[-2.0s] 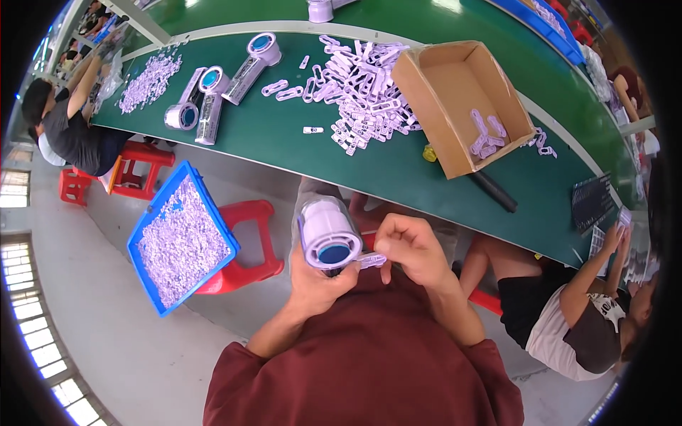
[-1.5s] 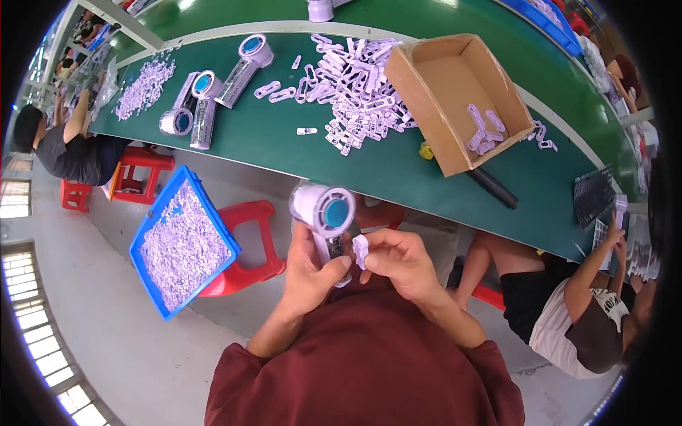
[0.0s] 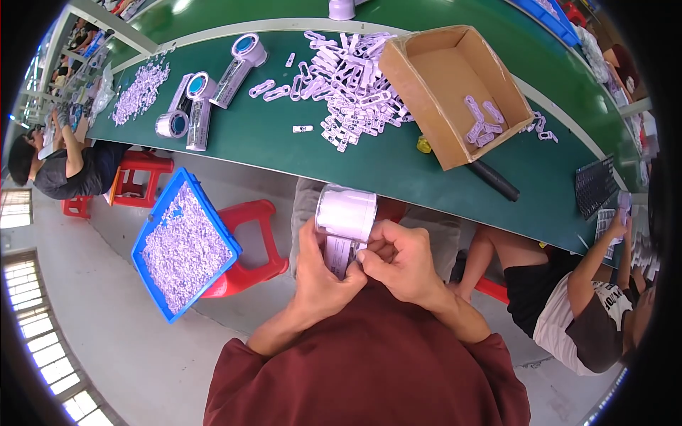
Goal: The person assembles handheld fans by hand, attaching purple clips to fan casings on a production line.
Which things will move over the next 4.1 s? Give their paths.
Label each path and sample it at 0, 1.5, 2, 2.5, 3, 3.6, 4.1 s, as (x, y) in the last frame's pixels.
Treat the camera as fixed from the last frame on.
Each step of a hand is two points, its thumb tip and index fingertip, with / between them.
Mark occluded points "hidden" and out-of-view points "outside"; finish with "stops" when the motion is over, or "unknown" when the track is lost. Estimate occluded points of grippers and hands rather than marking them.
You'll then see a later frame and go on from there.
purple handheld fan: (344, 226) (368, 250) (355, 238) (355, 249) (347, 238) (350, 235) (372, 242)
purple plastic clip: (359, 250) hidden (354, 269) (351, 266) (348, 263) hidden hidden
left hand: (355, 260)/(325, 214) (388, 303)/(369, 231) (379, 300)/(363, 228) (380, 293)/(372, 251) (299, 261)/(364, 254) (370, 293)/(357, 232) (365, 273)/(363, 234)
right hand: (363, 253)/(367, 246) (358, 288)/(354, 227) (345, 286)/(339, 219) (344, 292)/(350, 235) (341, 289)/(343, 206) (342, 275)/(348, 209) (343, 279)/(353, 206)

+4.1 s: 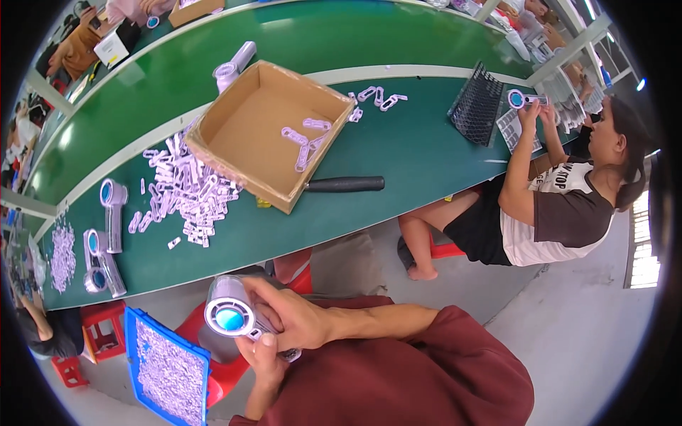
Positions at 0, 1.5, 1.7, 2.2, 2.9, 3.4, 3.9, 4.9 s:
purple handheld fan: (243, 316) (449, 128) stops
purple handheld fan: (233, 66) (233, 66) (233, 66) (286, 42) (311, 237) (256, 318) (254, 343) (261, 323)
left hand: (267, 336)/(258, 302) (203, 246)/(183, 234) (206, 244)/(184, 235) (217, 226)/(192, 221) (249, 276)/(241, 237) (240, 322)/(238, 311) (232, 347)/(231, 330) (270, 332)/(223, 304)
right hand: (257, 348)/(237, 286) (384, 56)/(380, 37) (296, 47)/(274, 42) (304, 43)/(288, 29) (330, 259)/(294, 215) (292, 311)/(296, 304) (282, 107)/(276, 100) (266, 322)/(272, 318)

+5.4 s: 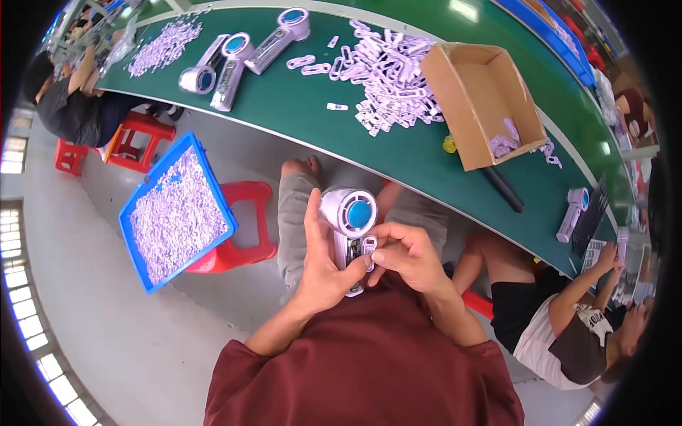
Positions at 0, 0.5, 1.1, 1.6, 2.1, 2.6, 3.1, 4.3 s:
purple handheld fan: (350, 229) (352, 230) (352, 230) (348, 234) (348, 238) (358, 244) (365, 253) (350, 243)
purple plastic clip: (369, 249) (373, 254) (367, 257) (359, 259) (358, 267) (358, 275) hidden (350, 264)
left hand: (365, 258)/(317, 191) (365, 272)/(315, 194) (364, 266)/(320, 195) (352, 266)/(315, 209) (351, 270)/(311, 213) (367, 286)/(325, 202) (380, 287)/(334, 209) (307, 266)/(319, 196)
right hand: (375, 251)/(366, 242) (372, 260)/(372, 244) (371, 258)/(370, 248) (362, 259)/(365, 250) (359, 261)/(363, 258) (364, 274)/(346, 219) (354, 276)/(347, 241) (354, 281)/(334, 231)

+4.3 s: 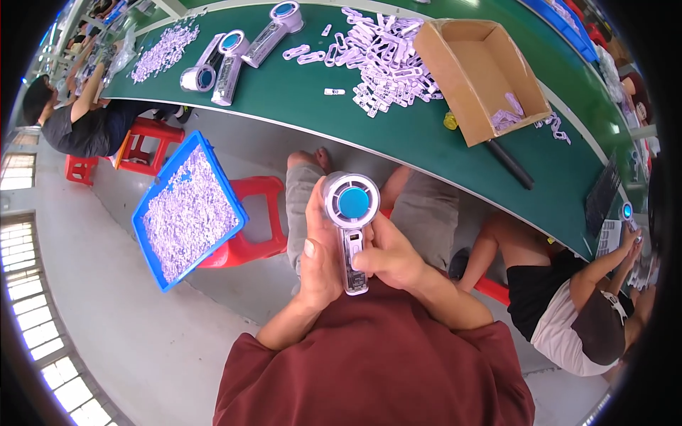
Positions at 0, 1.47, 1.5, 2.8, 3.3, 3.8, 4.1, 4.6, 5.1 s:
purple handheld fan: (353, 224) (313, 224) (318, 220) (370, 219) (357, 235) (360, 227) (351, 233) (347, 235) (353, 236)
purple plastic clip: (354, 245) (333, 252) (339, 249) (375, 245) (371, 249) (367, 252) (367, 261) (360, 256) (365, 254)
left hand: (307, 246)/(321, 179) (310, 259)/(295, 199) (313, 261)/(301, 199) (393, 295)/(362, 209) (381, 282)/(381, 231) (374, 264)/(372, 209) (364, 246)/(353, 190) (351, 249)/(357, 200) (340, 248)/(344, 182)
right hand: (358, 262)/(338, 213) (335, 282)/(324, 224) (334, 282)/(322, 226) (364, 258)/(349, 244) (351, 275)/(341, 251) (349, 271)/(343, 245) (347, 280)/(338, 243) (348, 270)/(339, 248) (358, 262)/(349, 255)

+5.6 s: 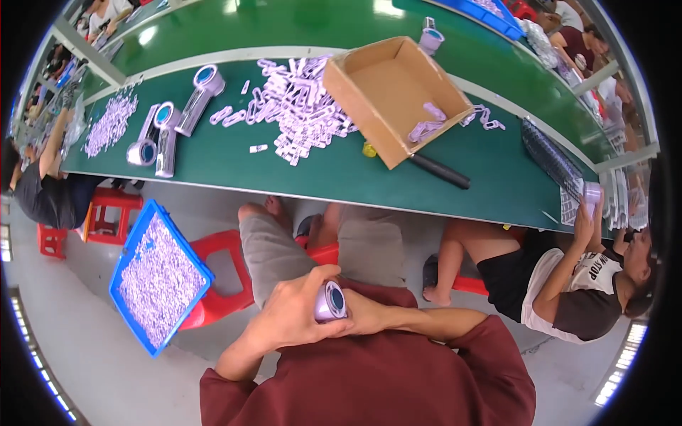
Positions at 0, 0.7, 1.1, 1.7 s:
purple handheld fan: (330, 302) (353, 291) (390, 246) (530, 171)
left hand: (350, 323)/(335, 274) (368, 295)/(348, 273) (409, 261)/(395, 184) (286, 160)/(260, 132)
right hand: (326, 335)/(318, 319) (333, 324)/(330, 307) (380, 279)/(372, 243) (529, 186)/(543, 176)

